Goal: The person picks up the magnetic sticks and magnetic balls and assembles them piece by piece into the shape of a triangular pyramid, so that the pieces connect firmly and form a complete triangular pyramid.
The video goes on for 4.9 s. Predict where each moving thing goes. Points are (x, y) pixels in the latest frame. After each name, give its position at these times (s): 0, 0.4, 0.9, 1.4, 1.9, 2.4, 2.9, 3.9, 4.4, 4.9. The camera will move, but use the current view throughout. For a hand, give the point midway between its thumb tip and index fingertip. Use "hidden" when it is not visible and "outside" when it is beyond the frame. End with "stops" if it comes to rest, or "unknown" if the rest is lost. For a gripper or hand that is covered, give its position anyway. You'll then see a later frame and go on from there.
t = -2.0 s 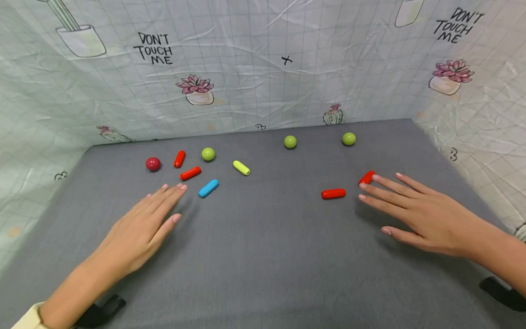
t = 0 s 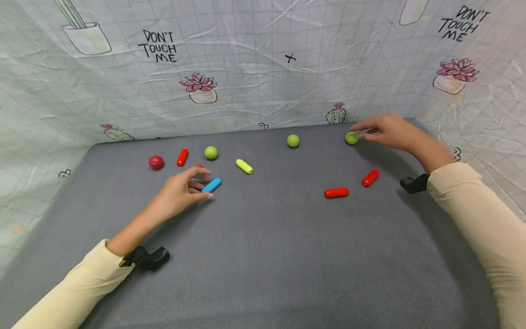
blue magnetic stick: (212, 186) (212, 186) (213, 186) (214, 189) (209, 186) (213, 190) (220, 195) (231, 201) (237, 199) (249, 199)
green magnetic ball: (352, 138) (351, 138) (351, 138) (351, 138) (358, 141) (363, 156) (353, 170) (324, 184) (313, 190) (303, 198)
left hand: (208, 186) (207, 191) (207, 190) (208, 191) (203, 188) (207, 191) (214, 198) (225, 203) (231, 200) (243, 199)
right hand: (355, 134) (351, 140) (349, 139) (349, 138) (356, 140) (360, 156) (349, 170) (321, 185) (310, 194) (300, 200)

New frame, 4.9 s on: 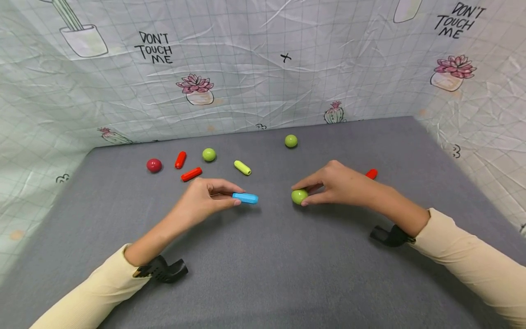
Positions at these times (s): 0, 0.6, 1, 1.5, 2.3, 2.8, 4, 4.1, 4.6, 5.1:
blue magnetic stick: (245, 198) (258, 198) (261, 198) (263, 200) (258, 204) (246, 202) (243, 192) (240, 192) (240, 200) (240, 201)
green magnetic ball: (299, 196) (293, 200) (290, 201) (284, 206) (273, 212) (252, 210) stops
left hand: (240, 199) (253, 199) (256, 199) (259, 202) (248, 198) (247, 206) (250, 210) stops
right hand: (297, 199) (290, 203) (288, 203) (280, 211) (269, 216) (254, 211) (244, 166) stops

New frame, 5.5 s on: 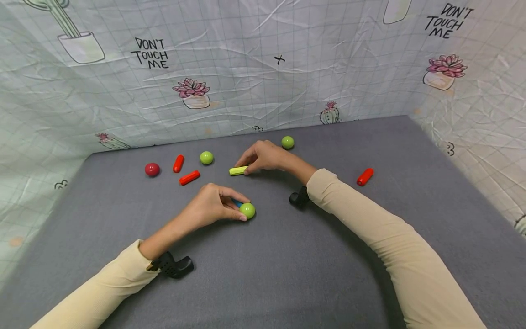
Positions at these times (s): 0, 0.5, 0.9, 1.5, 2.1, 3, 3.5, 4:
yellow-green magnetic stick: (239, 171) (240, 171) (243, 168) (256, 171) (266, 180) (270, 192) (269, 198) (268, 201)
right hand: (239, 171) (239, 170) (243, 168) (256, 171) (267, 179) (271, 192) (270, 197) (269, 200)

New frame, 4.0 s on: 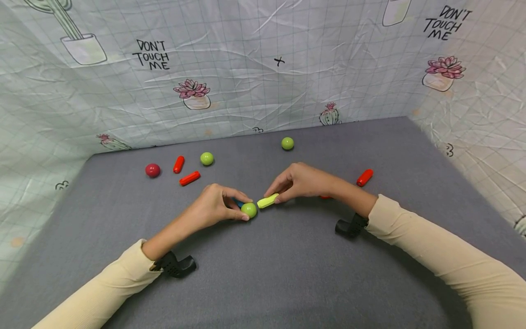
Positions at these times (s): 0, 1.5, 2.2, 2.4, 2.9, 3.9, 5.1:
blue magnetic stick: (239, 204) (239, 202) (264, 197) stops
green magnetic ball: (249, 211) (257, 200) (272, 181) stops
yellow-green magnetic stick: (268, 201) (256, 184) (257, 178) stops
green magnetic ball: (207, 159) (207, 159) (207, 159) (207, 159) (207, 159) (208, 159) (227, 169)
left hand: (249, 212) (245, 204) (221, 168) (206, 157) (204, 153) (208, 158) (225, 169)
right hand: (269, 200) (259, 191) (269, 183) (268, 182) (270, 183) stops

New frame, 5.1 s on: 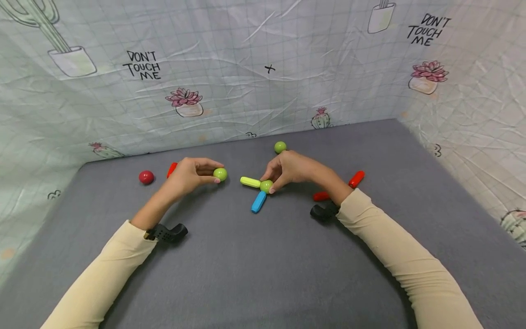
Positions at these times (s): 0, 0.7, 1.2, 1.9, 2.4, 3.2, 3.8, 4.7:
blue magnetic stick: (259, 202) (259, 202) (259, 202) (259, 203) (260, 203) (260, 203) (261, 204) (267, 193)
green magnetic ball: (220, 175) (231, 178) (232, 178) (232, 179) (234, 180) (233, 187) (233, 190) (239, 199)
left hand: (219, 175) (229, 178) (230, 178) (231, 179) (233, 181) (233, 188) (233, 191) (240, 200)

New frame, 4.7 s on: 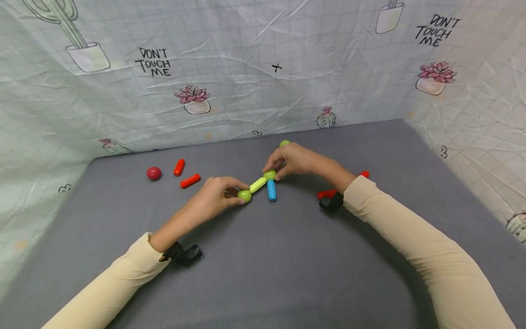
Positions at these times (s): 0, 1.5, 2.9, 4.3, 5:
red magnetic stick: (364, 175) (364, 175) (364, 175) (359, 177) (353, 177)
right hand: (269, 177) (340, 162) (363, 175) (361, 178) (357, 179)

